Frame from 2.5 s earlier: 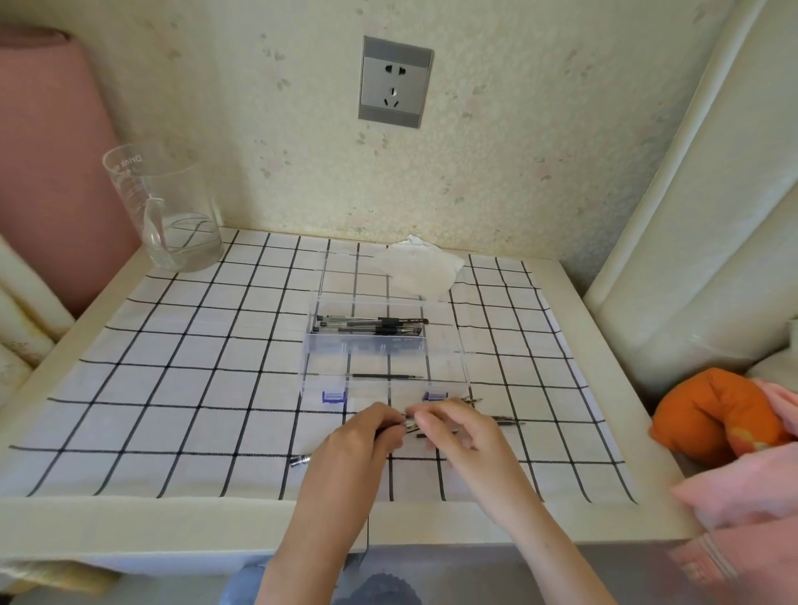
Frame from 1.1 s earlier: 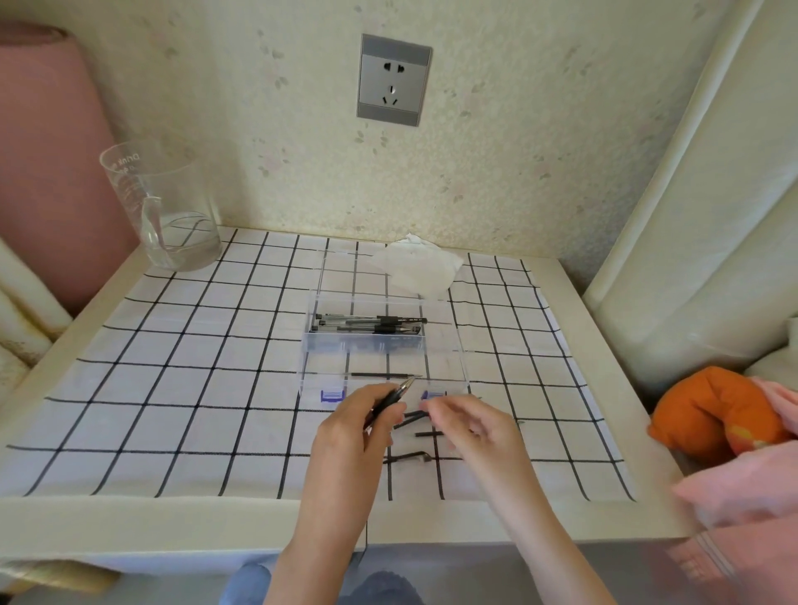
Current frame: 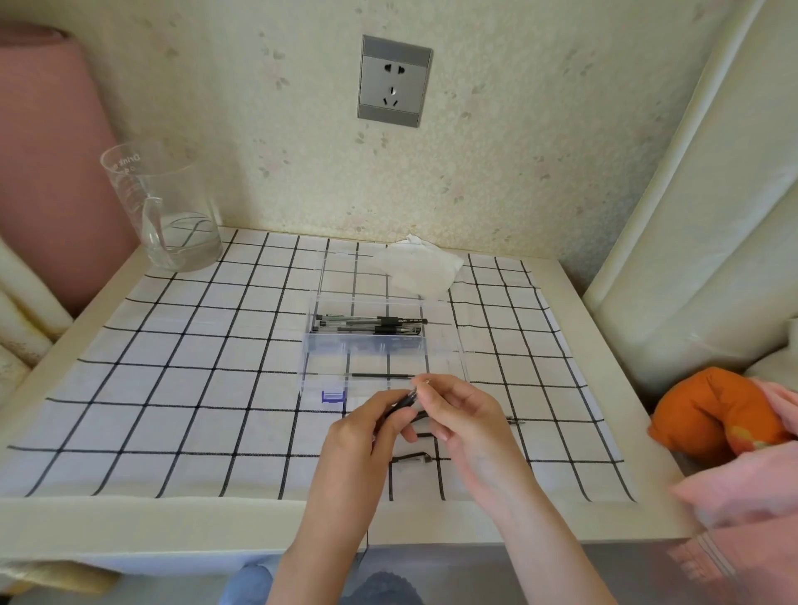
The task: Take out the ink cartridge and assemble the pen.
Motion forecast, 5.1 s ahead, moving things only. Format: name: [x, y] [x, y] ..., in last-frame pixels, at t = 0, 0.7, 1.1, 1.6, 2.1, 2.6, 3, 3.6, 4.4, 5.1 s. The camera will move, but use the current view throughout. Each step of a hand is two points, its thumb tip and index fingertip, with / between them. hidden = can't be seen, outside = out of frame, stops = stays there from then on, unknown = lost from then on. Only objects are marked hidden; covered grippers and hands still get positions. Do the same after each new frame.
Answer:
clear pen barrel with black grip: [389, 410] [385, 412] [388, 412] [388, 412] [383, 408] [387, 409] [390, 410] [392, 413] [357, 402] [373, 407]
small silver pen tip cone: [413, 394] [413, 391] [417, 395] [420, 391] [430, 456] [433, 469] stops
black ink cartridge: hidden hidden hidden hidden [417, 379] [420, 384] [422, 384] [422, 396] [451, 393] [422, 402]
left hand: [408, 407]/[429, 399] [409, 406]/[412, 407] [412, 406]/[415, 405] [413, 407]/[414, 403] [404, 401]/[407, 401] [409, 405]/[412, 406] [411, 407]/[412, 405] [413, 409]/[412, 406] [377, 399]/[372, 392] [394, 406]/[387, 399]
right hand: [417, 390]/[407, 386] [416, 389]/[403, 382] [412, 389]/[407, 391] [423, 389]/[414, 388] [426, 461]/[429, 453] [422, 483]/[423, 469] [435, 478]/[436, 464] [435, 382]/[429, 378] [478, 376]/[470, 382] [414, 354]/[403, 356]

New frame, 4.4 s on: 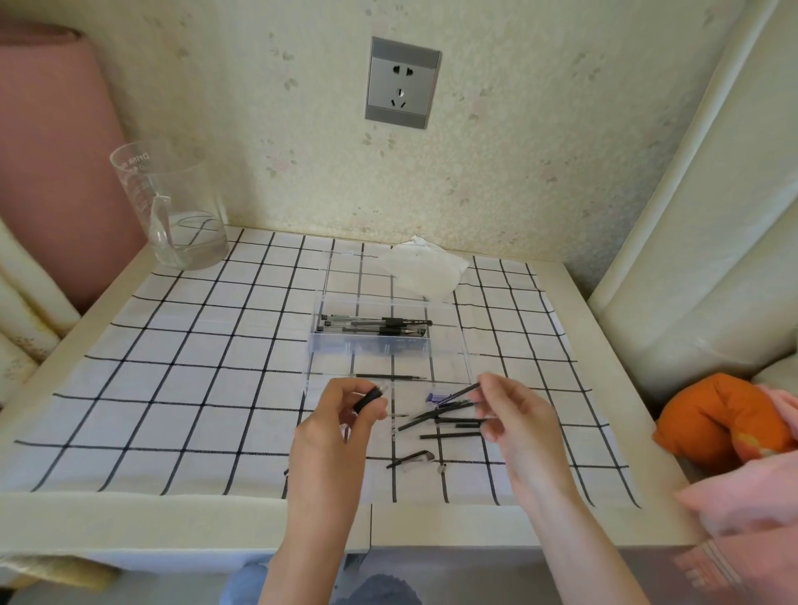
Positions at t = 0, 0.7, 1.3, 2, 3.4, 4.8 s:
clear pen barrel with black grip: [362, 403] [378, 408] [383, 412] [381, 409] [379, 403] [380, 411]
small silver pen tip cone: [441, 468] [441, 468] [441, 468] [441, 468] [441, 468] [428, 377]
black ink cartridge: [456, 395] [428, 404] stops
black ink cartridge: [389, 377] [389, 377] [389, 375] [410, 339] [430, 356] [412, 386]
left hand: [382, 400]/[377, 393] [399, 407]/[392, 401] [403, 412]/[399, 403] [404, 408]/[399, 402] [399, 401]/[396, 396] [403, 404]/[402, 399]
right hand: [483, 379]/[475, 384] [420, 355]/[408, 358] [401, 362]/[392, 371] [409, 355]/[389, 335] [436, 334]/[417, 355] [431, 376]/[427, 366]

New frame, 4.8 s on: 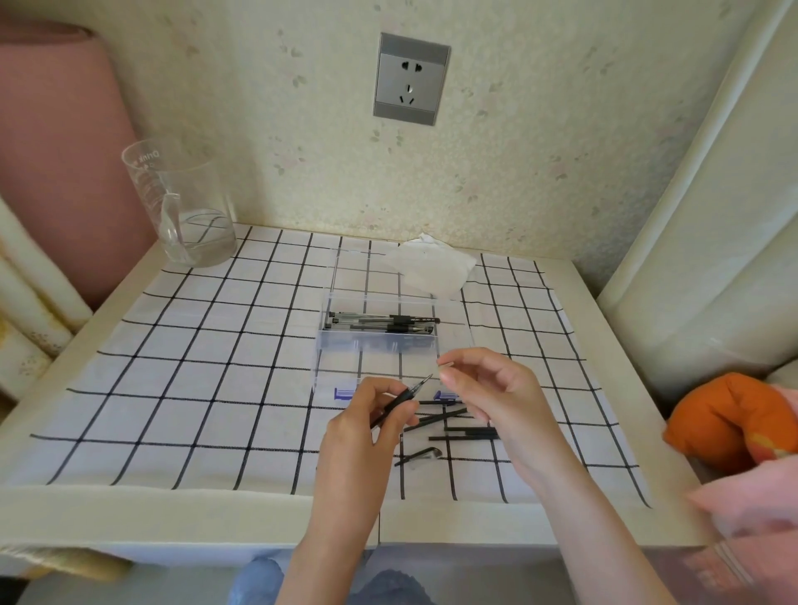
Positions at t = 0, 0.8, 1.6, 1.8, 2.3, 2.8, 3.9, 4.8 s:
pen cap with black clip: [420, 454] [420, 454] [420, 454] [420, 454] [420, 454] [420, 454] [420, 454] [417, 424]
small silver pen tip cone: [438, 374] [422, 390] [417, 391] [418, 392] hidden hidden hidden [424, 369]
left hand: [412, 401]/[411, 396] [416, 405]/[416, 399] [416, 403]/[416, 396] [417, 403]/[419, 397] [415, 403]/[415, 395] [415, 404]/[416, 396] [424, 407]/[433, 404] [404, 391]/[416, 382]
right hand: [440, 373]/[436, 363] [425, 388]/[418, 384] [413, 386]/[410, 374] [407, 387]/[412, 391] [414, 389]/[405, 376] [413, 392]/[407, 384] [422, 382]/[417, 390] [436, 427]/[430, 428]

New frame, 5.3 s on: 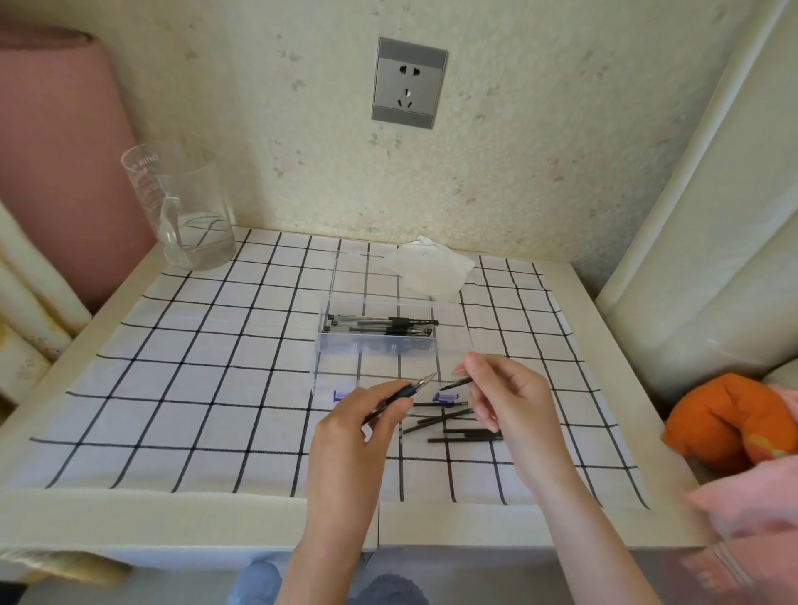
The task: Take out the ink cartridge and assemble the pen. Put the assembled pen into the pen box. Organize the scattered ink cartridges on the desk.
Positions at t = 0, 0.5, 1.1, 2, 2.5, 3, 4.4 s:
clear pen barrel with black grip: [387, 403] [389, 407] [397, 410] [381, 324] stops
pen cap with black clip: [459, 382] [441, 386] [431, 398] [419, 324] hidden hidden hidden
bunch of black ink cartridges: [461, 428] [461, 428] [461, 428] [461, 428] [460, 428] [443, 423] [436, 432]
left hand: [409, 402]/[416, 384] [415, 410]/[421, 389] [411, 416]/[423, 394] [403, 426]/[402, 398] [373, 435]/[357, 392] [370, 428]/[357, 393] [414, 438]/[413, 418]
right hand: [469, 355]/[452, 374] [452, 362]/[437, 377] [431, 383]/[418, 396] [434, 313]/[420, 294] [463, 441]/[448, 400] [444, 425]/[433, 388] [500, 452]/[469, 445]

